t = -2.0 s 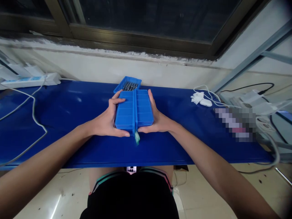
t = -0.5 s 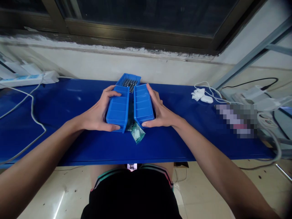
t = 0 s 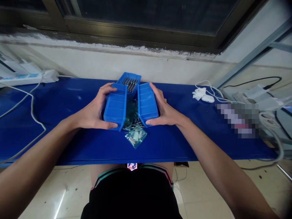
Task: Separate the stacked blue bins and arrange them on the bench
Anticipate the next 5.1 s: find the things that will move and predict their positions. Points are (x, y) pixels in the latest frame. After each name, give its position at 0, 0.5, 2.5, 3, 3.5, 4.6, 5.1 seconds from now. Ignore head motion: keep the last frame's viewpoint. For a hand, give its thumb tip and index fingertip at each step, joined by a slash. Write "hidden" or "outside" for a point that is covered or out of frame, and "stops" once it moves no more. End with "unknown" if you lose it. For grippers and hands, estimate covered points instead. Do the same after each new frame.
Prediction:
empty blue plastic bin: (116, 106) (113, 106) (76, 72) (89, 80) hidden (103, 79) (108, 77)
empty blue plastic bin: (147, 103) (150, 103) (171, 82) (163, 83) (161, 84) (156, 77) (153, 74)
left hand: (115, 128)/(117, 89) (112, 127)/(114, 87) (59, 66)/(77, 62) (83, 80)/(76, 72) unknown
right hand: (146, 125)/(150, 82) (149, 123)/(152, 82) (168, 83)/(179, 69) (162, 87)/(171, 79) (163, 91)/(164, 88) (148, 86)/(149, 87) (143, 85)/(144, 87)

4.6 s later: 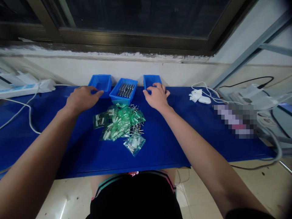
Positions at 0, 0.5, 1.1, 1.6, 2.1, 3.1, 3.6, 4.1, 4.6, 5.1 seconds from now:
empty blue plastic bin: (100, 86) (105, 82) (105, 85) (109, 86) (108, 85) (108, 86) stops
empty blue plastic bin: (152, 83) (149, 77) (144, 87) (145, 89) (146, 88) stops
blue bin of dark metal cylinders: (124, 91) (124, 91) (124, 91) (128, 89) (128, 87) (127, 84) (127, 84) (125, 75) (151, 92) (168, 115)
left hand: (104, 92)/(98, 90) (106, 89)/(104, 89) (113, 94)/(113, 89) (118, 95)/(119, 90) (118, 93)/(117, 88) (115, 89)/(110, 81) (114, 88)/(109, 83) (112, 87)/(109, 83) (113, 89)/(111, 86) (112, 89)/(98, 77)
right hand: (145, 90)/(146, 91) (140, 90)/(141, 91) (129, 100)/(135, 89) (136, 95)/(135, 89) (138, 91)/(136, 85) (130, 93)/(127, 91) (129, 90)/(126, 88) (127, 83)/(122, 79) (158, 109)/(153, 106) (174, 135)/(168, 130)

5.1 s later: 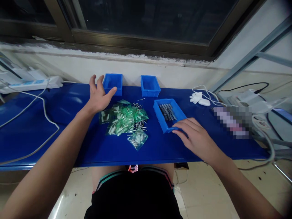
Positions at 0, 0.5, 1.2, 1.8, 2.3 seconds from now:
blue bin of dark metal cylinders: (169, 114) (169, 116) (174, 116) (174, 108) hidden
left hand: (117, 88)/(104, 77) (125, 137)/(127, 107) (127, 119)/(127, 101) (128, 120)/(126, 107) (128, 118)/(125, 108)
right hand: (174, 133)/(169, 128) (182, 121)/(188, 128) (188, 118)/(196, 122) (187, 115)/(187, 105) unknown

